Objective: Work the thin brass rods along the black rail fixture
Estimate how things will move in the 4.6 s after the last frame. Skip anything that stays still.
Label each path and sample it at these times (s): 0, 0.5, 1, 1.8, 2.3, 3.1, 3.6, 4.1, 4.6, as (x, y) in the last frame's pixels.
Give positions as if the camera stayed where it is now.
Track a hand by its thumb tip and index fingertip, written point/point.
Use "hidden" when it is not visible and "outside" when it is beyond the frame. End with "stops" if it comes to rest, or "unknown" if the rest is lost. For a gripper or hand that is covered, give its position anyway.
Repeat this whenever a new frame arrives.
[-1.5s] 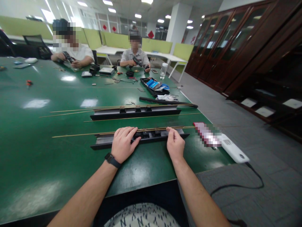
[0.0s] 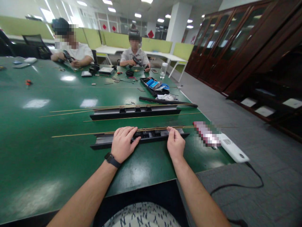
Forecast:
thin brass rod: (165, 128) (166, 128) (166, 128) (165, 128) (161, 129) (154, 129) (147, 130) (142, 131) (137, 131)
right hand: (172, 130)/(167, 127) (173, 130)/(168, 128) (171, 130)/(167, 128) (169, 130)/(166, 127) (168, 131)/(165, 127) (169, 131)/(165, 128) (166, 132)/(163, 128) stops

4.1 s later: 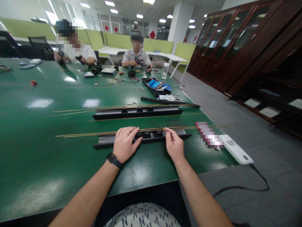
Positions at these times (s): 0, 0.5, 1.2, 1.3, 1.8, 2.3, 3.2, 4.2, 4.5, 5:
thin brass rod: (144, 131) (139, 131) (135, 132) (135, 132) (130, 132) (127, 132) (121, 133) (113, 134) stops

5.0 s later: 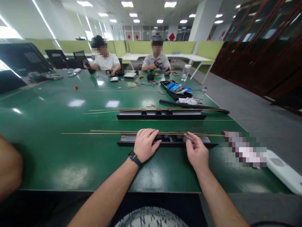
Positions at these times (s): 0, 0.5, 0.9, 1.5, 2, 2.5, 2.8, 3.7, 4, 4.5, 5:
thin brass rod: (134, 134) (132, 133) (128, 134) (122, 134) (120, 133) (119, 133) (117, 133) (116, 133) (115, 133) stops

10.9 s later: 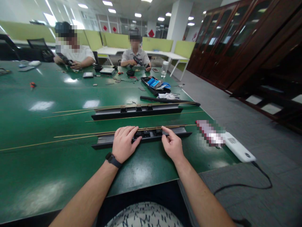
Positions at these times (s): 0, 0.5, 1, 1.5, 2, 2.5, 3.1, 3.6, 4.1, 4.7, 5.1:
thin brass rod: (85, 137) (85, 137) (85, 137) (86, 137) (88, 137) (89, 137) (92, 136) (95, 135) (99, 135) (103, 135) (108, 134)
right hand: (164, 135)/(162, 127) (163, 136)/(162, 127) (170, 132)/(169, 126) stops

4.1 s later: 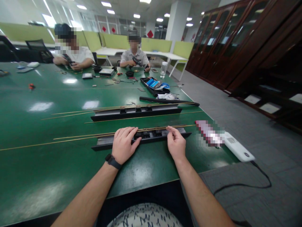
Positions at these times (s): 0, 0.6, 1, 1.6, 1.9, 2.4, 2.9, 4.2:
thin brass rod: (98, 136) (103, 136) (107, 135) (109, 135) (113, 134) (116, 134) (118, 133) (125, 133)

